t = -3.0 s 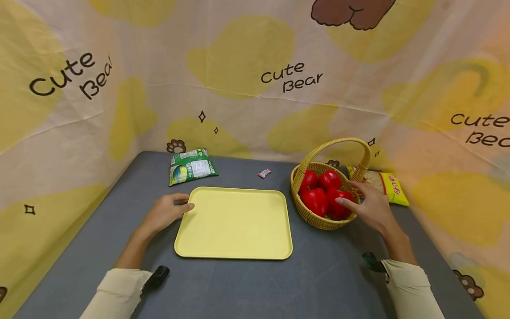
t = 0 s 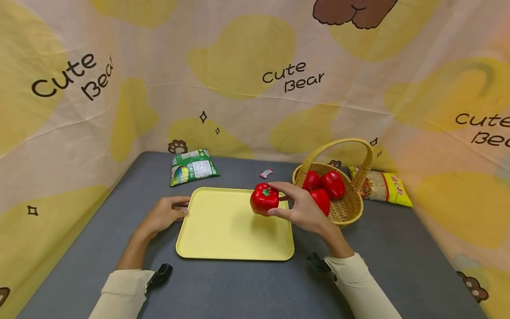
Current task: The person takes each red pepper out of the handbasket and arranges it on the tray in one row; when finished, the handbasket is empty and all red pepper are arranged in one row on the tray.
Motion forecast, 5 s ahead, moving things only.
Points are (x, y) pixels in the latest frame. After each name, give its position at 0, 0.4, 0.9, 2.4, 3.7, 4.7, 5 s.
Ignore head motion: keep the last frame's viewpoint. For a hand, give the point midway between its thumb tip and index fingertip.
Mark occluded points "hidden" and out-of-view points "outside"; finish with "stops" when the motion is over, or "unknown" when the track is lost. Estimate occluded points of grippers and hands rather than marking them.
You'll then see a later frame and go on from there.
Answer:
red bell pepper: (265, 199) (246, 200) (226, 200) (204, 196) stops
right hand: (264, 199) (246, 200) (226, 199) (204, 195) (201, 194) (215, 191) (231, 192)

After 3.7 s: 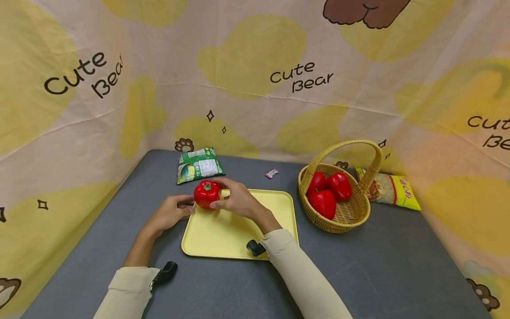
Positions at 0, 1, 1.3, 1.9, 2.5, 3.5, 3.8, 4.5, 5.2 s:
right hand: (207, 193) (221, 191) (238, 192) (284, 194) (321, 183) (326, 186) (323, 190) (324, 197) (325, 196)

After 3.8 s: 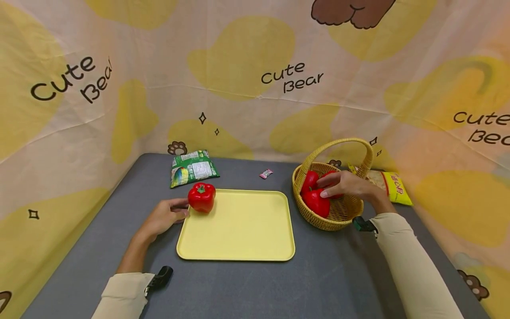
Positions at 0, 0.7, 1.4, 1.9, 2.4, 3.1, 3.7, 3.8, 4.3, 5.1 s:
red bell pepper: (317, 203) (318, 203) (321, 204) (325, 200) (322, 199) (287, 205) (263, 206) (260, 205) (243, 204) (229, 200)
right hand: (316, 189) (317, 195) (318, 194) (323, 192) (321, 193) (285, 203) (261, 202) (258, 202) (242, 201) (228, 197)

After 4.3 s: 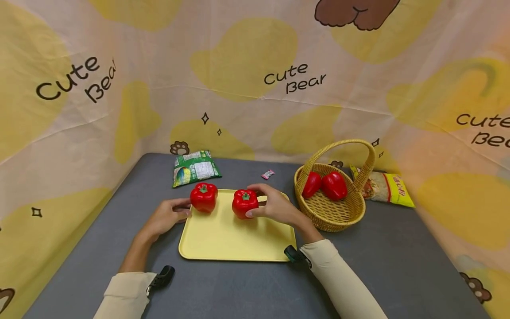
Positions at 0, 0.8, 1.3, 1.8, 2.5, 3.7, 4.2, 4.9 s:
red bell pepper: (245, 204) (231, 200) stops
right hand: (244, 201) (230, 198) (228, 198) (227, 197) (234, 193) (320, 191) (332, 173) (328, 164)

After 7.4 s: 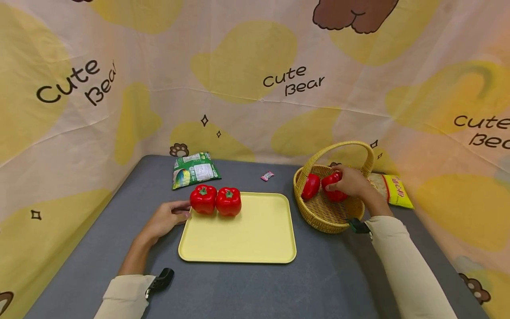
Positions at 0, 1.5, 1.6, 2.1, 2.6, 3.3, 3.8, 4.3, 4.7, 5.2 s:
red bell pepper: (335, 186) (322, 201) (317, 203) (293, 203) (273, 202) (258, 201) (255, 201) stops
right hand: (326, 178) (321, 199) (316, 200) (293, 204) (273, 202) (257, 200) (254, 199) stops

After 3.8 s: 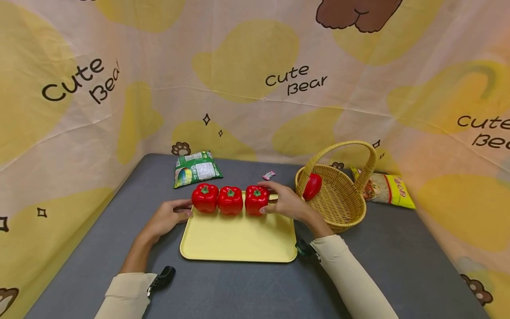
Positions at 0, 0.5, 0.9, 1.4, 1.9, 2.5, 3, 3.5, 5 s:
right hand: (255, 198) (254, 197) (253, 198) (253, 198) (262, 198) (303, 201) (329, 179) (327, 173) (313, 180)

